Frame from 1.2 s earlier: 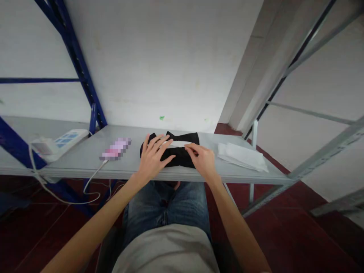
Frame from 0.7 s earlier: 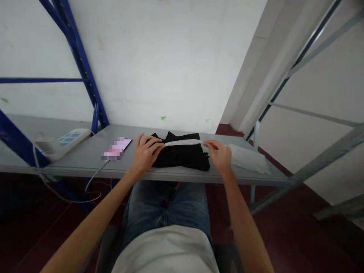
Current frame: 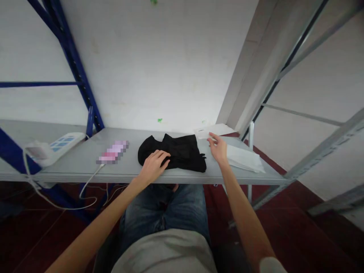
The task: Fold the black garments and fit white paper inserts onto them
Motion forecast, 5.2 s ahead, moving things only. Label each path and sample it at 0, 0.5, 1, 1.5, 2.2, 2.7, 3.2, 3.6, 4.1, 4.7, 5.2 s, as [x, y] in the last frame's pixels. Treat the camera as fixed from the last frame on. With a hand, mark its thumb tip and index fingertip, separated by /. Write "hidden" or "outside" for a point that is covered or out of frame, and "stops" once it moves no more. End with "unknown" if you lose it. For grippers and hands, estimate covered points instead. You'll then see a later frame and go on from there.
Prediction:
white paper insert: [214, 131] [243, 146] [238, 154] stops
left hand: [169, 160]/[172, 157] [171, 163]/[174, 161] [172, 164]/[175, 159] [168, 156]/[161, 142] [159, 155]/[160, 149] [149, 146]/[137, 136] [147, 138]/[145, 128] [152, 145]/[151, 142] [142, 161]/[145, 160] [152, 145]/[152, 145] [154, 138]/[156, 132]
right hand: [208, 137]/[209, 133] [233, 146]/[237, 142] [206, 154]/[206, 153] [174, 141]/[170, 143] [180, 154]/[185, 148] [195, 147]/[198, 145] [197, 142]/[200, 139] [199, 144]/[200, 142] [207, 166]/[202, 167] [201, 157]/[198, 153] [200, 154]/[197, 150]

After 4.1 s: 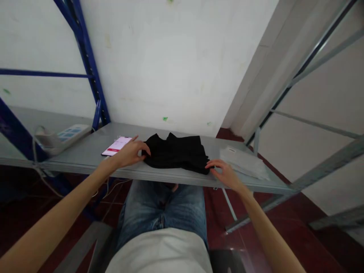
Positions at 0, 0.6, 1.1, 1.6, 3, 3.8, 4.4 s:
left hand: [146, 157]/[149, 157] [156, 142]/[156, 143] [159, 135]/[162, 130] [169, 130]/[169, 131] [171, 156]/[169, 143] [171, 151]/[169, 139] [172, 133]/[174, 130]
right hand: [211, 169]/[205, 168] [205, 159]/[202, 154] [204, 156]/[201, 151] [207, 134]/[206, 134] [179, 163]/[187, 151] [177, 157]/[186, 147] [174, 136]/[174, 130]

